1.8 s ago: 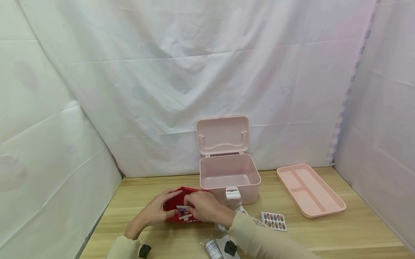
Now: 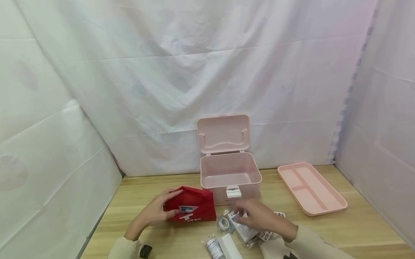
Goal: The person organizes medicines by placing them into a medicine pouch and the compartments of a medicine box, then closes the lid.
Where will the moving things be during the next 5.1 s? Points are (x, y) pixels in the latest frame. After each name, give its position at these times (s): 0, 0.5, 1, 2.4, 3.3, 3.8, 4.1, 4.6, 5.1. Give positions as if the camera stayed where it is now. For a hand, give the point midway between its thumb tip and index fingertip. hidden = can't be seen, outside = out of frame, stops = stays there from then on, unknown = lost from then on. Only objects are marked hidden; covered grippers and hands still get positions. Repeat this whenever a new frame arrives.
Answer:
white gauze packet with blue label: (244, 227) (244, 222) (244, 223) (247, 215) (240, 218) (218, 197) (212, 190) (197, 186) (189, 189)
right hand: (236, 220) (246, 215) (245, 226) (245, 207) (237, 212) (217, 193) (210, 186) (196, 182) (190, 185)

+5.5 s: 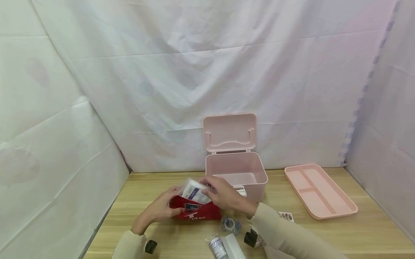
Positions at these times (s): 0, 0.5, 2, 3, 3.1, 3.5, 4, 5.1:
white gauze packet with blue label: (196, 194) (193, 203) (188, 206) (196, 206) stops
right hand: (199, 190) (194, 201) (190, 209) (205, 204) (209, 205) (230, 218) (226, 237) (219, 249)

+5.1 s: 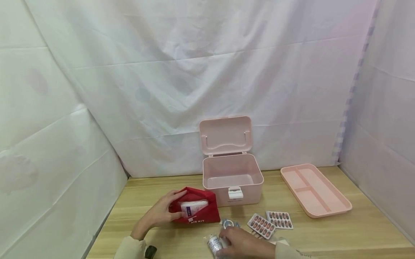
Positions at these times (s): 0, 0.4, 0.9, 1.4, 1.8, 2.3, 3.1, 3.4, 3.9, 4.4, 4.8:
wrapped bandage roll: (216, 246) (216, 245) (213, 241) (208, 236) (206, 230) (199, 212) (189, 204) (187, 206) (186, 205) (182, 211) (183, 211)
right hand: (218, 250) (217, 248) (214, 247) (209, 244) (207, 237) (199, 216) (189, 208) (188, 209) (188, 209) (184, 214) (186, 215)

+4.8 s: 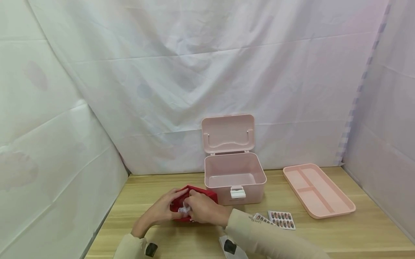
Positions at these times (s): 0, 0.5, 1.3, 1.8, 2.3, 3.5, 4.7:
right hand: (187, 214) (186, 214) (188, 219) (210, 225) (227, 232) (233, 246) (229, 235)

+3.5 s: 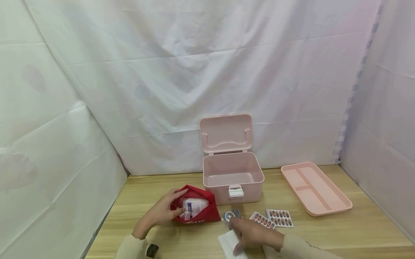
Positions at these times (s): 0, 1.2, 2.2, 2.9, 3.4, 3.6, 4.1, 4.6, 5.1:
stack of white bandage strips: (232, 245) (231, 240) (210, 210) (198, 198) (194, 199) (193, 202) (193, 205) stops
right hand: (232, 244) (228, 233) (215, 204) (204, 192) (199, 198) (198, 201) (198, 201) (197, 201) (198, 210)

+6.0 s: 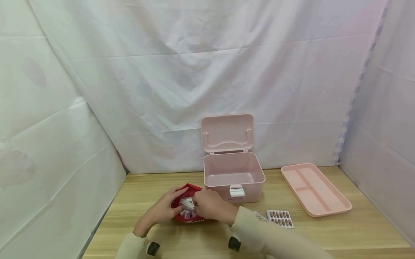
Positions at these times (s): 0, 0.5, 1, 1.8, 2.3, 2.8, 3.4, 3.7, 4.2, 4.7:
stack of white bandage strips: (189, 204) (194, 204) (202, 204) stops
left hand: (187, 199) (187, 200) (187, 200) (181, 203) (181, 204) (181, 205) (177, 206) (173, 206) stops
right hand: (195, 211) (205, 209) (235, 195) (232, 217) (194, 244) (179, 239) (176, 220) (173, 216) (171, 214) (176, 214)

